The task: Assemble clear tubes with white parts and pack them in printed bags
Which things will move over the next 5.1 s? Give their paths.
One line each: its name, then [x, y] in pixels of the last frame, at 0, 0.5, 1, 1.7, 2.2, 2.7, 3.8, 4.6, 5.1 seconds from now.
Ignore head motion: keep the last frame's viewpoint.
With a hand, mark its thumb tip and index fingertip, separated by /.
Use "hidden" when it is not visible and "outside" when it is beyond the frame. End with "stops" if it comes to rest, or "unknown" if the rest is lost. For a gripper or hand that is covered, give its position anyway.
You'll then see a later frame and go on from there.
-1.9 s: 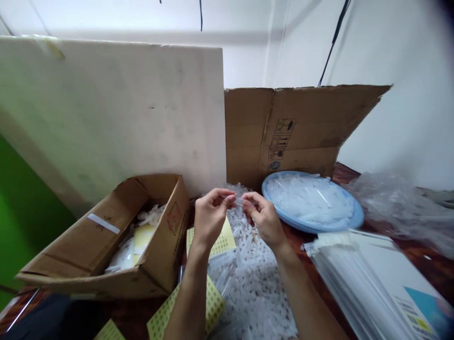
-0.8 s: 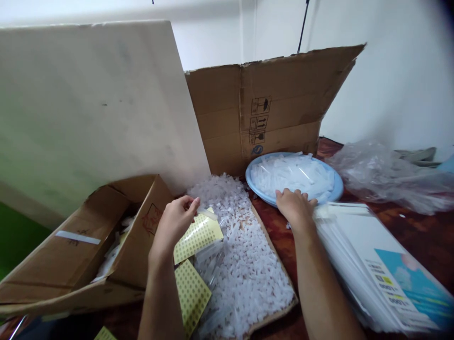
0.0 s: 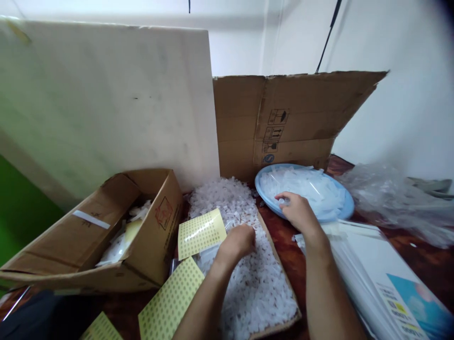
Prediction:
clear plastic tube: [281, 201] [285, 187] [256, 196] [239, 196] [239, 202] [229, 214] [235, 219] [238, 232] [231, 246]
yellow sticker sheet: [172, 301] [172, 301] [172, 301] [172, 301] [172, 301] [172, 301] [172, 301] [172, 301] [175, 325]
yellow sticker sheet: [102, 329] [102, 329] [102, 329] [102, 329] [102, 329] [102, 329] [102, 329] outside outside
left hand: [253, 252]/[255, 249] [253, 258]/[253, 250] [246, 232]/[252, 231] [238, 197]/[237, 199] [242, 200]/[238, 200] [204, 204]/[206, 200] [230, 288]/[220, 291] outside outside/[161, 328]
right hand: [282, 204]/[275, 198] [273, 184]/[282, 181] [252, 193]/[255, 198] [241, 194]/[251, 202] [238, 194]/[251, 204] [230, 214]/[232, 217] [235, 220]/[236, 218] [240, 237]/[239, 232] [231, 247]/[231, 247]

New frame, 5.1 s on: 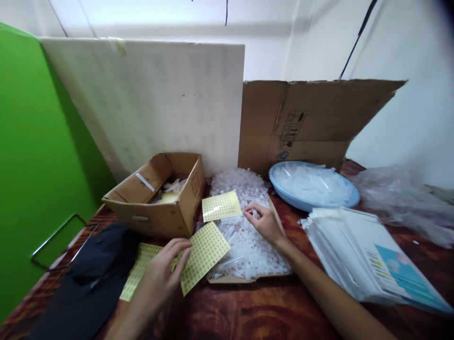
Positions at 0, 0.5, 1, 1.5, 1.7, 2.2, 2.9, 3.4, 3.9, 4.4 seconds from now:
yellow sticker sheet: [202, 255] [210, 241] stops
left hand: [191, 251]/[195, 251] [245, 212]/[244, 214] [243, 210]/[243, 213] [245, 213]/[245, 214] [244, 212]/[245, 214] [244, 213]/[247, 214] [241, 209]/[243, 210] [238, 206]/[240, 207] [242, 211]/[241, 221] [241, 210]/[242, 215]
right hand: [246, 212]/[245, 214] [246, 210]/[246, 213] [248, 219]/[243, 211] [249, 219]/[244, 208] [249, 219]/[245, 207] [249, 221]/[244, 208] [248, 215]/[248, 214] [248, 216]/[246, 216] [255, 210]/[253, 209] [254, 211]/[252, 210]

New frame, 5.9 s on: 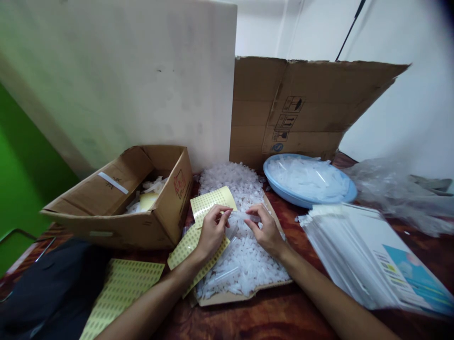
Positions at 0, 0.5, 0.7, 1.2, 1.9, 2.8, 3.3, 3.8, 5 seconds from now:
clear plastic tube: [240, 215] [240, 216] [240, 216] [242, 216] [242, 215] [248, 214] [253, 214] [251, 181] [297, 177]
yellow sticker sheet: [198, 258] [198, 258] [198, 258] [198, 258] [198, 258] [200, 262] [170, 293] outside outside
left hand: [231, 210]/[233, 212] [231, 210]/[233, 213] [232, 210]/[233, 214] [236, 215]/[239, 218] [236, 215]/[240, 212] [196, 290]/[199, 249] unknown
right hand: [246, 218]/[246, 214] [245, 219]/[244, 216] [247, 214]/[247, 226] [248, 215]/[247, 222] [249, 218]/[245, 217] [252, 217]/[248, 214] [255, 216]/[249, 213] [261, 185]/[252, 180] [296, 180]/[293, 175]

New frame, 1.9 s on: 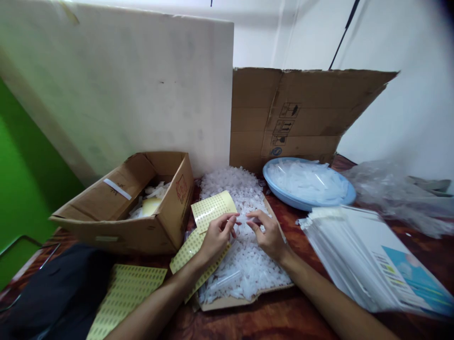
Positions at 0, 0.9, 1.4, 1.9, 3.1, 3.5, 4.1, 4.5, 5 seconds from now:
clear plastic tube: [243, 219] [249, 218] [254, 217] [252, 185] [297, 181] [256, 170] [244, 183] [252, 178] [255, 177]
yellow sticker sheet: [199, 262] [203, 266] [174, 296] outside outside stops
left hand: [238, 219]/[241, 216] [199, 294]/[201, 253] unknown
right hand: [250, 221]/[246, 220] [253, 221]/[249, 218] [255, 219]/[250, 217] [261, 188]/[252, 184] [296, 183]/[293, 178] [259, 171]/[250, 168] [245, 186]/[244, 184] [253, 181]/[253, 178] [253, 179]/[251, 175]

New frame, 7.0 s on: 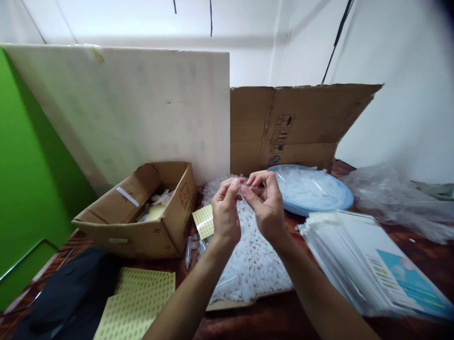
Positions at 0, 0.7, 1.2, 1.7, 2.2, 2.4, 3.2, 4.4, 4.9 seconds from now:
clear plastic tube: [243, 187] [241, 187] [244, 181] [264, 174] [257, 185] [256, 184] [247, 184] [253, 187] hidden
left hand: [239, 181]/[242, 182] [234, 181]/[238, 184] [239, 183]/[243, 185] [240, 211]/[247, 206] [244, 186]/[247, 183] [249, 185]/[251, 181] [248, 187]/[249, 178] [246, 188]/[247, 192] [238, 207]/[242, 205]
right hand: [245, 187]/[255, 188] [240, 186]/[253, 188] [246, 182]/[251, 177] [261, 172]/[259, 174] [251, 184]/[256, 183] [253, 186]/[253, 183] [256, 177]/[256, 182] [255, 178]/[258, 190] [282, 180]/[286, 185]

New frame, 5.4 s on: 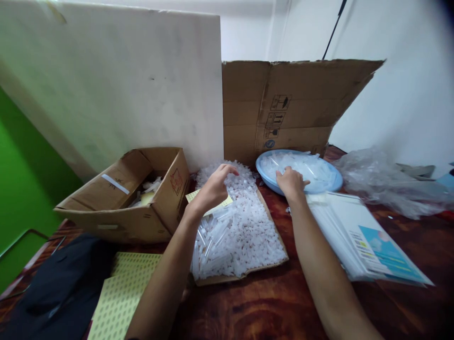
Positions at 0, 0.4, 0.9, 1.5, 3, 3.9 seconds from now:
clear plastic tube: hidden [255, 167] [232, 165] [236, 171] [255, 172] [248, 168]
left hand: [219, 188]/[239, 177] [220, 165]/[224, 154] [220, 161]/[214, 143] [225, 167]/[233, 156] [246, 174]/[248, 174] [242, 165]/[244, 166]
right hand: [279, 172]/[283, 171] [252, 157]/[253, 161] [241, 155]/[241, 156] [236, 163]/[235, 164] [268, 146]/[260, 158] [251, 149]/[252, 171]

